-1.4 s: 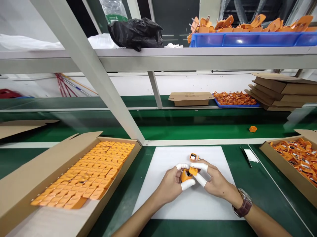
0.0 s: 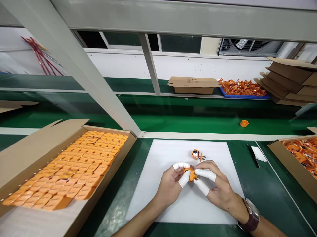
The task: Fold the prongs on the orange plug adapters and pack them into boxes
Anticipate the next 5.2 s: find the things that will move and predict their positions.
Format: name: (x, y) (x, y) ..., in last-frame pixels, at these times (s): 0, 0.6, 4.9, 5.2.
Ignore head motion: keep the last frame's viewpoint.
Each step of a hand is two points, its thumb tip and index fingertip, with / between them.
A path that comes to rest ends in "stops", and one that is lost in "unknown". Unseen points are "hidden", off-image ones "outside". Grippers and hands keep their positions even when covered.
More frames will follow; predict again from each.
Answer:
orange plug adapter: (190, 174) (189, 172) hidden (182, 174)
right hand: (199, 181)/(195, 171) (198, 180)/(192, 171) outside (226, 190)/(225, 199)

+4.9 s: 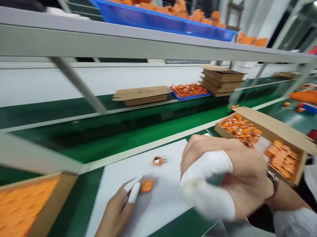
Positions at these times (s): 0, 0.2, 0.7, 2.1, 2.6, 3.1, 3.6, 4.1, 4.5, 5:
orange plug adapter: (235, 107) (235, 107) (235, 107) (235, 107) (212, 106) (197, 109) hidden hidden hidden (96, 185)
right hand: (180, 179)/(180, 180) (159, 179)/(161, 187) (154, 193)/(161, 192) (179, 143)/(180, 139) (210, 109)/(211, 106) (199, 108)/(199, 108) (155, 180)/(138, 186) (150, 190)/(147, 185) (153, 188)/(150, 178) (153, 187)/(142, 181)

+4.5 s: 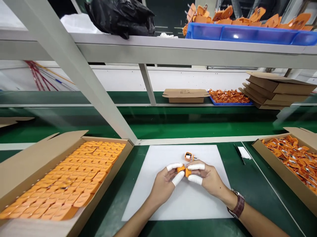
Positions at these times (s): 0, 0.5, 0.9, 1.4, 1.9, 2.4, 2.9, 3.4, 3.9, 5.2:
left hand: (184, 173)/(182, 167) (181, 177)/(185, 168) (181, 179)/(185, 165) (185, 183)/(189, 167) (186, 182)/(188, 168) (186, 183)/(188, 171) (186, 177)/(189, 173) (187, 176)/(190, 169) (189, 178)/(191, 172) (187, 180)/(188, 171)
right hand: (190, 180)/(189, 171) (188, 179)/(183, 169) (187, 182)/(181, 171) (187, 181)/(184, 171) (188, 181)/(185, 173) (188, 180)/(185, 171) (187, 180)/(186, 175) (187, 179)/(187, 171) stops

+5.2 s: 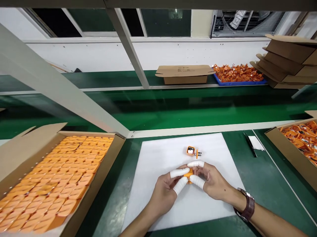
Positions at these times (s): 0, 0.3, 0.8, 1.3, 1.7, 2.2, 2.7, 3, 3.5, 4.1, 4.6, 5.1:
orange plug adapter: (192, 151) (192, 151) (192, 151) (192, 151) (192, 151) (192, 151) (192, 151) (192, 151) (196, 149) (206, 148) stops
orange plug adapter: (189, 174) (188, 176) (186, 174) (188, 173) (189, 173) (188, 174) (188, 174) (188, 177) (185, 182) (182, 178) (176, 168) (173, 164)
left hand: (191, 183)/(191, 171) (188, 179)/(191, 170) (187, 178)/(189, 166) (191, 184)/(190, 171) (190, 178)/(190, 169) (189, 178)/(191, 168) (191, 182)/(192, 173) (190, 181)/(191, 171) (188, 185)/(189, 175) (184, 180)/(186, 169) (183, 177)/(178, 161) (179, 173)/(174, 156)
right hand: (190, 178)/(188, 169) (189, 179)/(187, 169) (191, 179)/(187, 168) (189, 179)/(187, 168) (191, 178)/(186, 166) (191, 178)/(187, 168) (188, 179)/(186, 169) (193, 174)/(191, 168) (196, 153)/(192, 141) (196, 173)/(188, 159) (194, 178)/(185, 167) (197, 176)/(189, 167)

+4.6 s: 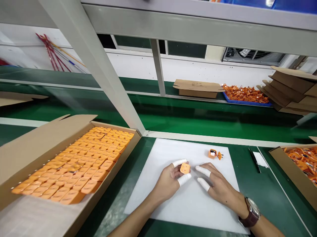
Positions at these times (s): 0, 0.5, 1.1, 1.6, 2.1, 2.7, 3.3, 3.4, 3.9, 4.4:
orange plug adapter: (213, 154) (213, 154) (213, 154) (213, 154) (213, 154) (210, 165) (196, 175) (195, 175) (190, 171) (192, 172)
orange plug adapter: (185, 169) (183, 164) (40, 191) (77, 200) hidden hidden hidden hidden hidden hidden
left hand: (191, 177)/(187, 163) (188, 172)/(184, 157) (49, 199)/(47, 179) (67, 210)/(81, 194) (56, 212)/(63, 185) (191, 189)/(192, 172) (201, 181)/(200, 171) (199, 179)/(197, 171) (193, 173)/(192, 165) (194, 173)/(196, 164)
right hand: (201, 180)/(194, 168) (202, 181)/(196, 170) (209, 180)/(202, 176) (210, 182)/(201, 174) (211, 175)/(204, 168) (209, 170)/(205, 163) (204, 186)/(201, 180) (203, 184)/(200, 176) (198, 178)/(191, 172) (196, 179)/(191, 168)

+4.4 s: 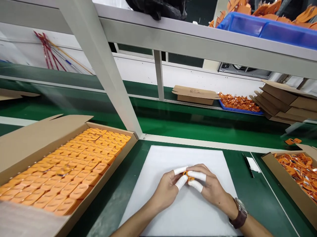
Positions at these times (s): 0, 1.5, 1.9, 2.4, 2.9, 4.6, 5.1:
orange plug adapter: (188, 176) (191, 178) (191, 177) (191, 175) (190, 174) outside outside
left hand: (190, 177)/(192, 168) (190, 184)/(196, 175) (191, 184)/(196, 176) (190, 172)/(193, 167) (193, 180)/(192, 164) outside outside
right hand: (192, 183)/(188, 171) (194, 181)/(188, 169) (195, 182)/(189, 168) (194, 187)/(192, 167) (196, 182)/(194, 165) unknown

